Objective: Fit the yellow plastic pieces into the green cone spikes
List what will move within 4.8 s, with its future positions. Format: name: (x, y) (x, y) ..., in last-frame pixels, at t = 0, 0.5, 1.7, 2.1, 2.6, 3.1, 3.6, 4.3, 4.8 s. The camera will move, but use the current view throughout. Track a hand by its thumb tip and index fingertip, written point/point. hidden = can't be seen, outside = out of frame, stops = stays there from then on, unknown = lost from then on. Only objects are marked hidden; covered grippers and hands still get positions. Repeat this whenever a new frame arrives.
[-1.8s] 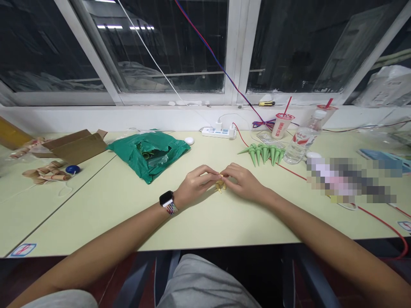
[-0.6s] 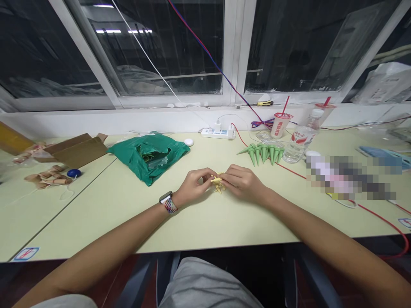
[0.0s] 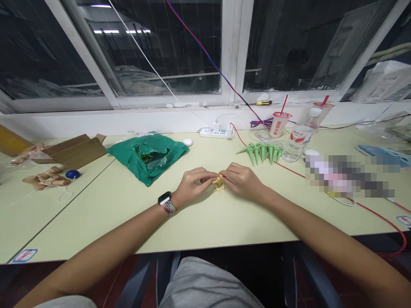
small yellow plastic piece: (216, 180) (215, 178) (191, 177) (184, 179) (180, 182) stops
small yellow plastic piece: (220, 178) (220, 176) (247, 171) (255, 176) stops
left hand: (216, 179)/(220, 178) (214, 175)/(212, 184) (189, 178)/(188, 180) (182, 178)/(181, 180) (185, 181)/(185, 180) (184, 180)/(185, 179) (213, 185)/(215, 182) (220, 177)/(220, 176) (222, 177)/(220, 178)
right hand: (223, 177)/(218, 178) (223, 178)/(217, 177) (248, 174)/(247, 174) (259, 178)/(256, 177) (262, 178)/(257, 177) (262, 177)/(258, 175) (233, 179)/(230, 180) (222, 174)/(220, 175) (221, 175)/(222, 177)

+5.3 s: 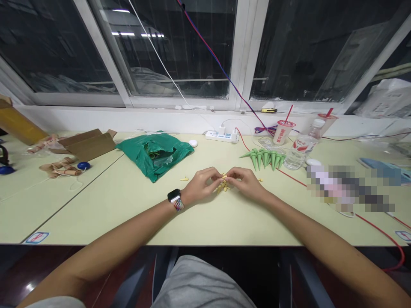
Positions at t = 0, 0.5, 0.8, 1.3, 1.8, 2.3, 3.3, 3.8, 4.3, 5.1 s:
small yellow plastic piece: (222, 178) (222, 178) (221, 179) (221, 177) (223, 175) (221, 175) (221, 176) (221, 174) (199, 166) (191, 174)
small yellow plastic piece: (225, 177) (225, 178) (224, 180) (225, 178) (226, 176) (225, 175) (226, 176) (227, 174) (253, 166) (260, 176)
left hand: (224, 180)/(223, 182) (224, 178)/(220, 183) (222, 174)/(219, 181) (222, 174)/(218, 177) (221, 173)/(219, 182) (219, 172)/(215, 183) (218, 171)/(215, 181) (218, 170)/(213, 181) (197, 164)/(197, 167) (191, 169)/(185, 176)
right hand: (224, 178)/(226, 181) (224, 178)/(227, 182) (223, 182)/(225, 183) (225, 180)/(224, 181) (226, 177)/(225, 178) (226, 177)/(226, 178) (227, 176)/(227, 177) (227, 176)/(227, 177) (252, 167)/(253, 168) (262, 177)/(260, 178)

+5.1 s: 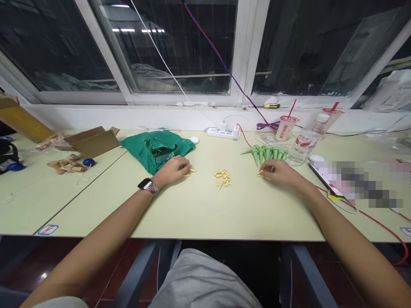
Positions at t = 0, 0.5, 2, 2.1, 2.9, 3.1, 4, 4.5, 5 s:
small yellow plastic piece: (193, 170) (192, 170) hidden hidden (185, 172) stops
left hand: (192, 165)/(187, 172) (200, 170)/(198, 171) (201, 166)/(198, 169) (202, 167)/(200, 170) (217, 181)/(218, 181) (217, 181)/(219, 182) (219, 184)/(218, 190) (219, 183)/(218, 183) (218, 182)/(218, 186)
right hand: (263, 173)/(262, 174) (262, 172)/(261, 173) (222, 187)/(215, 188) (221, 187)/(216, 189) (225, 183)/(222, 181) (225, 183)/(222, 182) (224, 187)/(218, 187) (226, 184)/(222, 186) (226, 183)/(222, 184)

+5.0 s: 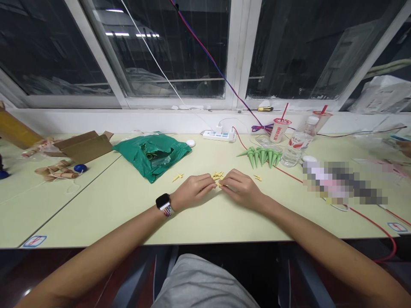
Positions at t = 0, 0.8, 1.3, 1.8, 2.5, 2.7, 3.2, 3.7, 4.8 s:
small yellow plastic piece: (216, 183) (215, 183) (215, 183) (215, 183) (214, 178) (198, 165) (187, 169) (185, 173) hidden
small yellow plastic piece: (219, 183) (219, 183) (220, 183) (221, 183) (227, 178) (245, 166) (257, 174) (254, 177) hidden
left hand: (215, 185)/(215, 189) (214, 186)/(214, 185) (214, 186)/(215, 186) (215, 186)/(214, 185) (210, 181)/(211, 181) (194, 169)/(196, 169) (185, 167)/(183, 171) (182, 169)/(176, 175) (195, 172)/(193, 175)
right hand: (223, 186)/(219, 187) (224, 185)/(219, 185) (224, 186)/(219, 185) (224, 185)/(222, 185) (229, 181)/(226, 181) (246, 169)/(245, 169) (261, 173)/(262, 175) (255, 173)/(256, 172) (248, 171)/(256, 178)

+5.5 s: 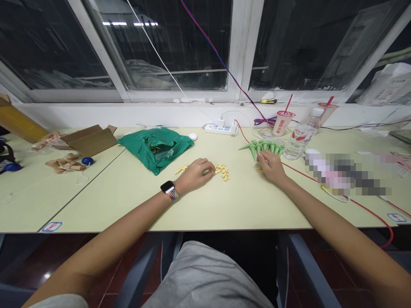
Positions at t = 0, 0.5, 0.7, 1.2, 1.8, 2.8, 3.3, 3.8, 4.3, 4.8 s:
right hand: (259, 154)/(259, 163) (258, 154)/(259, 164) (258, 154)/(260, 164) (258, 155)/(260, 165) (215, 170)/(214, 169) (217, 170)/(217, 175) (217, 170)/(219, 177) stops

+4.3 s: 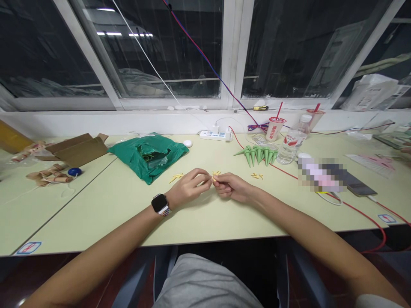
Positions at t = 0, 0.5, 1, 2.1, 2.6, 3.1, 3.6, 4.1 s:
small yellow plastic piece: (214, 179) (211, 178) (213, 178) (214, 176) (216, 187) (218, 193) (210, 178) (212, 178)
left hand: (209, 185)/(213, 187) (212, 180)/(209, 181) (208, 183)/(212, 185) (215, 176)/(210, 182) (212, 189)/(220, 186) (214, 197)/(222, 198) (210, 178)/(209, 184) (209, 179)/(209, 182)
right hand: (212, 178)/(219, 185) (213, 180)/(218, 185) (210, 177)/(220, 183) (213, 173)/(217, 183) (218, 187)/(215, 195) (219, 199)/(223, 204) (217, 180)/(217, 184) (213, 181)/(214, 181)

